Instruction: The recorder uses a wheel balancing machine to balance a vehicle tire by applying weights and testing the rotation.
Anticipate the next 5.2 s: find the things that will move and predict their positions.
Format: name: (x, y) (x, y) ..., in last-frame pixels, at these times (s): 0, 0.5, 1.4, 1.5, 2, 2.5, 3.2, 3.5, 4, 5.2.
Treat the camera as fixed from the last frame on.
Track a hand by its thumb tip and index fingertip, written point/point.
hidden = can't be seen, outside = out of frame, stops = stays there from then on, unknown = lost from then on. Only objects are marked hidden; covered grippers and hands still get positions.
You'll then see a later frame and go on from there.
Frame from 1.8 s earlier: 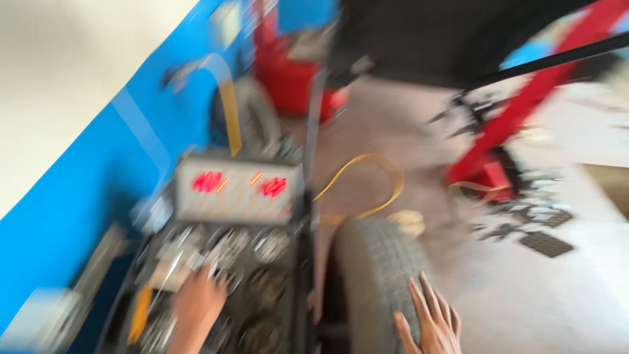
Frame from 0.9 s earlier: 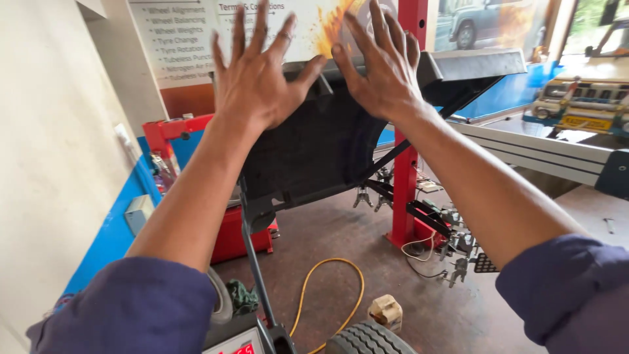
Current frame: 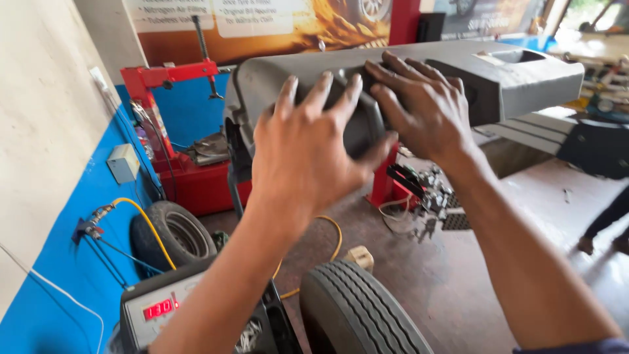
dark grey wheel balancer hood: (393, 103) (376, 229) (458, 349) (450, 350) outside outside outside outside outside outside
left hand: (391, 143)/(353, 78) (360, 298)/(351, 234) outside/(384, 290) outside/(390, 299) (367, 352)/(362, 275) (371, 349)/(360, 273) outside/(360, 281) outside/(360, 281) outside/(358, 280) outside/(358, 282)
right hand: (376, 93)/(370, 64) (450, 339)/(458, 282) outside outside outside outside outside outside stops

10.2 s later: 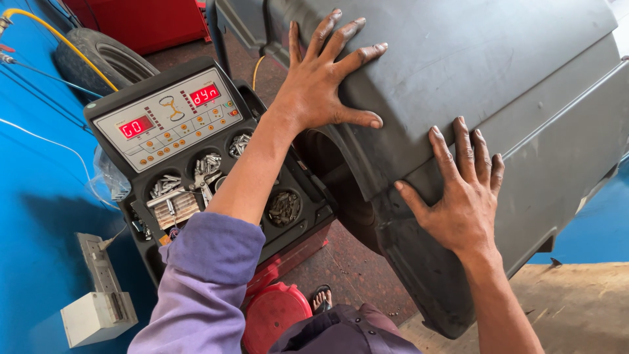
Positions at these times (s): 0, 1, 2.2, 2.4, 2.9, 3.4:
left hand: (378, 135)/(382, 51) (377, 135)/(381, 50) (376, 137)/(379, 51) (376, 137)/(379, 51) (377, 135)/(377, 52) (396, 156)/(393, 69)
right hand: (399, 188)/(434, 131) (397, 188)/(433, 132) (397, 188)/(431, 133) (396, 187)/(432, 132) (397, 187)/(431, 132) (433, 199)/(452, 157)

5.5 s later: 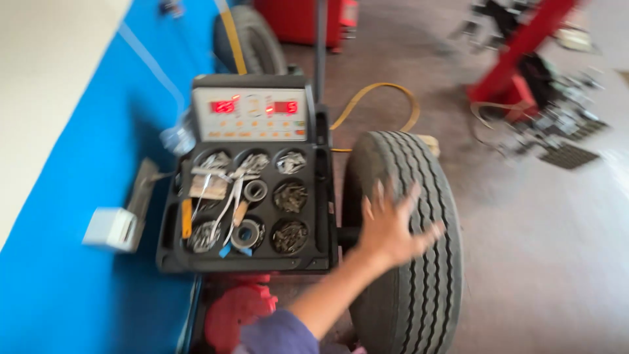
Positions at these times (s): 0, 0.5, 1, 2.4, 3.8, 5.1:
vehicle tire on steel rim: (405, 244) (421, 213) (424, 217) (417, 218) (372, 185) (372, 185)
left hand: (441, 229)/(415, 180) (463, 230)/(433, 184) (459, 221)/(430, 182) (443, 217)/(414, 181) (164, 175)/(162, 171) (173, 170)/(170, 169)

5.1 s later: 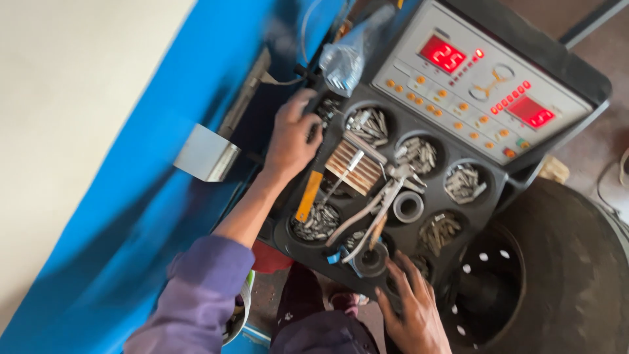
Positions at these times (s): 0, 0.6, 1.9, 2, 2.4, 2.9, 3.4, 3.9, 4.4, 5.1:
metal wheel weight pliers: (378, 206) (370, 211) (411, 247) (400, 260) (488, 307) outside outside outside outside (531, 353)
small clip-on wheel weight: hidden (336, 202) (376, 242) (386, 252) (461, 318) outside outside outside outside outside
left hand: (317, 132)/(315, 130) (326, 194)/(330, 184) (361, 231)/(362, 217) (373, 240)/(374, 225) (439, 297)/(443, 286) outside outside (536, 331)/(528, 324) (532, 335)/(522, 329) (527, 330)/(522, 315)
right hand: (378, 293)/(388, 258) (356, 224)/(383, 222) (395, 295)/(394, 264) (392, 301)/(391, 270) outside/(465, 321) outside outside outside outside outside/(528, 352)

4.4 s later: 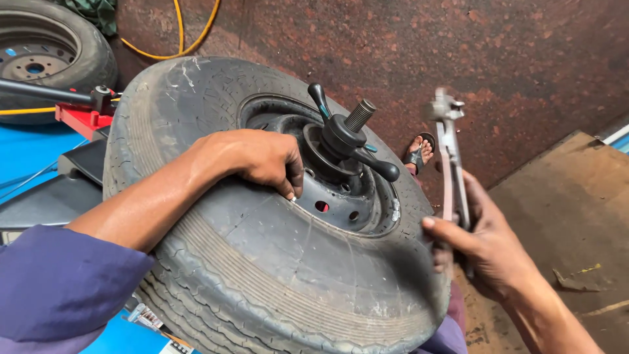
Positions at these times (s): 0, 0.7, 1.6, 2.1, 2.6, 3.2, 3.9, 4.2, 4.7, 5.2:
vehicle tire on steel rim: (275, 206) (275, 206) (275, 206) (275, 206) (275, 206) (275, 206) (275, 206) (267, 201) (233, 298) outside
metal wheel weight pliers: (451, 167) (345, 196) (355, 186) (366, 168) (335, 186) (329, 181) (327, 200) (326, 176) hidden outside
small clip-on wheel weight: (293, 199) (286, 202) (285, 200) (277, 195) (277, 195) (277, 195) (277, 195) (277, 195) hidden hidden
left hand: (289, 199)/(294, 195) (283, 201)/(285, 176) (283, 202)/(287, 173) (286, 163)/(276, 144) (274, 141)/(267, 138) (249, 157)/(238, 148) (255, 159)/(244, 155) (256, 162)/(245, 161) outside/(61, 353) outside
right hand: (425, 227)/(437, 178) (373, 236)/(355, 190) (374, 223)/(368, 183) (371, 220)/(367, 178) (363, 219)/(357, 173) (349, 223)/(345, 173) (351, 242)/(347, 187) (342, 248)/(338, 192) unknown

